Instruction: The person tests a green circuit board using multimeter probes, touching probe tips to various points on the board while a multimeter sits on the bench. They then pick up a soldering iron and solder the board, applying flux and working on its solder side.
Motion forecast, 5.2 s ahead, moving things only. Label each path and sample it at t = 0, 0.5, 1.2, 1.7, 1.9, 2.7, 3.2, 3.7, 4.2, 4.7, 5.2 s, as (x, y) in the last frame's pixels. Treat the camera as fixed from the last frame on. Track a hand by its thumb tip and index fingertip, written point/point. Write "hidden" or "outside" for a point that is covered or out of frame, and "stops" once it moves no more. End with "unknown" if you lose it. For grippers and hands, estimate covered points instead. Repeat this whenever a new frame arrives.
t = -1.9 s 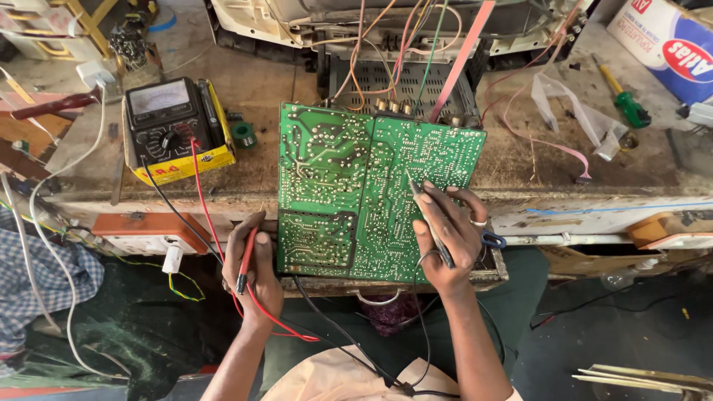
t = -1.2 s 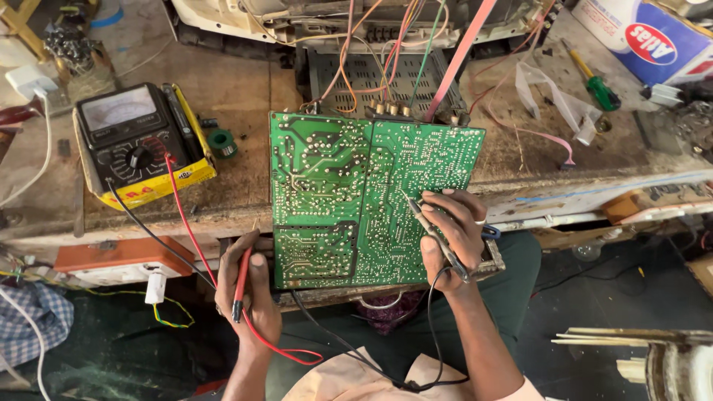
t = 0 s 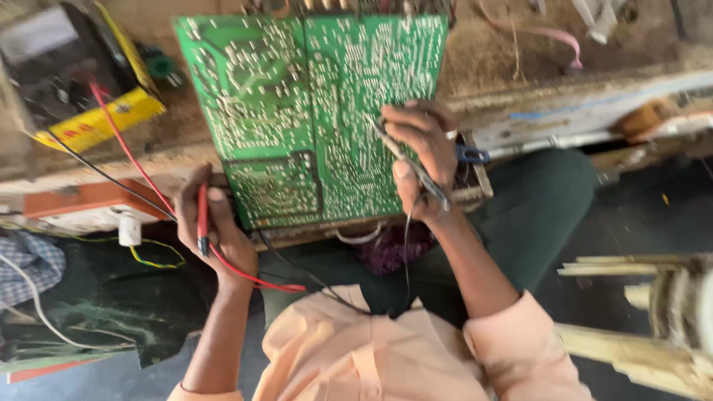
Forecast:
black multimeter probe: (410, 164) (413, 157) (496, 58) (465, 125) (466, 114) (457, 137) (457, 139) (454, 136) (445, 146) (438, 156) (427, 154)
left hand: (216, 189)/(207, 168) (215, 181)/(205, 163) (213, 184)/(196, 163) (207, 186)/(184, 160) (210, 185)/(185, 158) (194, 209)/(199, 163) (198, 207)/(209, 166) (199, 207)/(214, 167) stops
right hand: (401, 160)/(390, 127) (403, 152)/(395, 120) (488, 49)/(491, 12) (439, 92)/(450, 66) (446, 92)/(453, 67) (428, 109)/(434, 92) (428, 107)/(433, 88) (429, 108)/(431, 89) (418, 121)/(420, 103) (401, 129)/(405, 112) (391, 130)/(393, 115)

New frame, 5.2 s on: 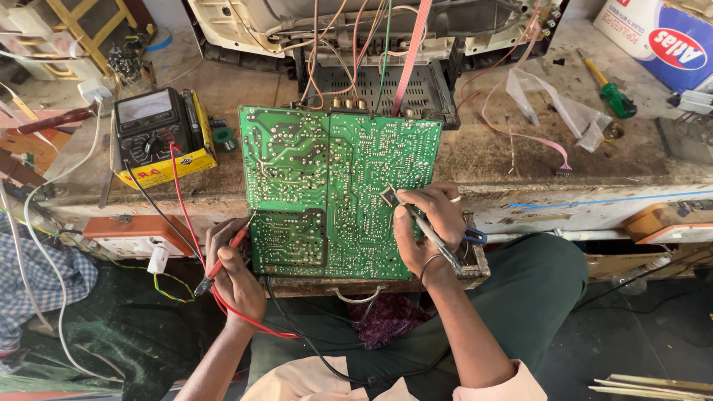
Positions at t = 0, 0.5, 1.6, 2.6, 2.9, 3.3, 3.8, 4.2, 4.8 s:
black multimeter probe: (429, 232) (425, 231) (442, 230) (458, 224) (457, 220) (462, 223) (468, 218) (474, 225) (464, 204)
right hand: (398, 207)/(401, 195) (393, 206)/(395, 194) (417, 203)/(423, 189) (434, 198)/(432, 189) (436, 196)/(434, 187) (436, 197)/(434, 190) (446, 201)/(440, 192) (460, 193)/(450, 177) (418, 200)/(423, 177)

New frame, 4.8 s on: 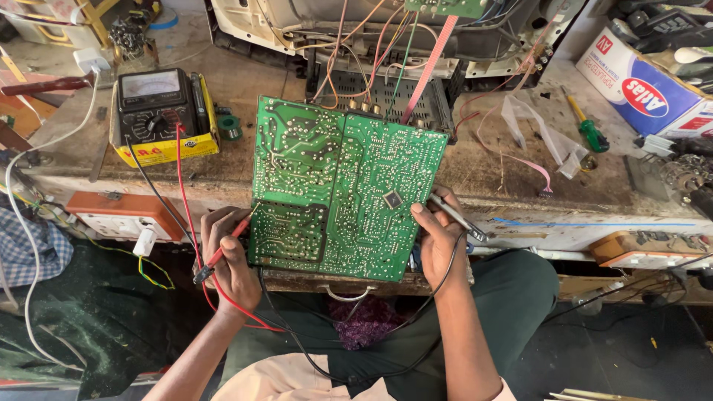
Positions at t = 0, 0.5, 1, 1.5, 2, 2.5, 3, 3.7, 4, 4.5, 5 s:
red multimeter probe: (225, 246) (225, 247) (228, 247) (227, 247) (225, 246) (226, 250) (252, 272) (261, 277) stops
black multimeter probe: (458, 217) (457, 216) (459, 215) (459, 217) (458, 219) (457, 221) (417, 267) stops
left hand: (230, 241)/(246, 213) (230, 242)/(246, 214) (232, 239)/(249, 215) (232, 241)/(249, 215) (231, 241)/(248, 214) (231, 243)/(246, 215) (265, 263)/(267, 230) (276, 268)/(277, 237) stops
right hand: (416, 209)/(422, 188) (414, 209)/(423, 188) (414, 208)/(425, 188) (414, 208)/(423, 189) (415, 208)/(425, 190) (417, 207)/(429, 192) (394, 240)/(401, 229) (385, 237)/(388, 226) stops

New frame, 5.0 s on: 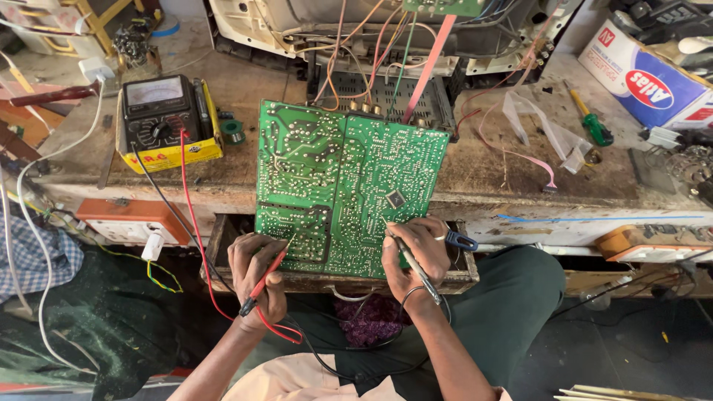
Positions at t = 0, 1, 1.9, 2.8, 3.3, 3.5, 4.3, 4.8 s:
red multimeter probe: (265, 281) (265, 278) (266, 278) (263, 280) (281, 276) (312, 279) (381, 240) (382, 247)
black multimeter probe: (417, 268) (434, 239) (434, 238) (433, 239) (434, 238) (434, 237) (435, 240) (441, 240)
left hand: (279, 268)/(281, 239) (279, 267)/(281, 239) (280, 267)/(281, 240) (278, 268)/(279, 240) (303, 256)/(296, 233) (335, 253)/(335, 232) (390, 229)/(399, 199) (386, 234)/(399, 203)
right hand: (387, 235)/(389, 224) (409, 214)/(418, 200) (408, 213)/(416, 199) (407, 213)/(415, 198) (408, 214)/(417, 200) (408, 214)/(416, 198) (410, 211)/(417, 196) (415, 212)/(420, 197)

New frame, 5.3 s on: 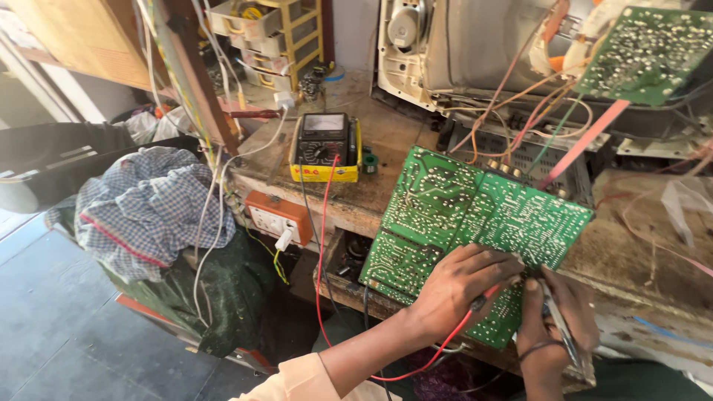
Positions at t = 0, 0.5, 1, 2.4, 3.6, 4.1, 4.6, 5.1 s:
red multimeter probe: (487, 295) (307, 153) hidden (478, 299) (479, 303) (486, 300) stops
left hand: (498, 291)/(521, 264) (307, 142)/(319, 136) (318, 145)/(321, 146) (489, 292)/(511, 274) (491, 287)/(515, 267) (486, 291)/(515, 268) (489, 291)/(515, 268) (493, 288)/(515, 267)

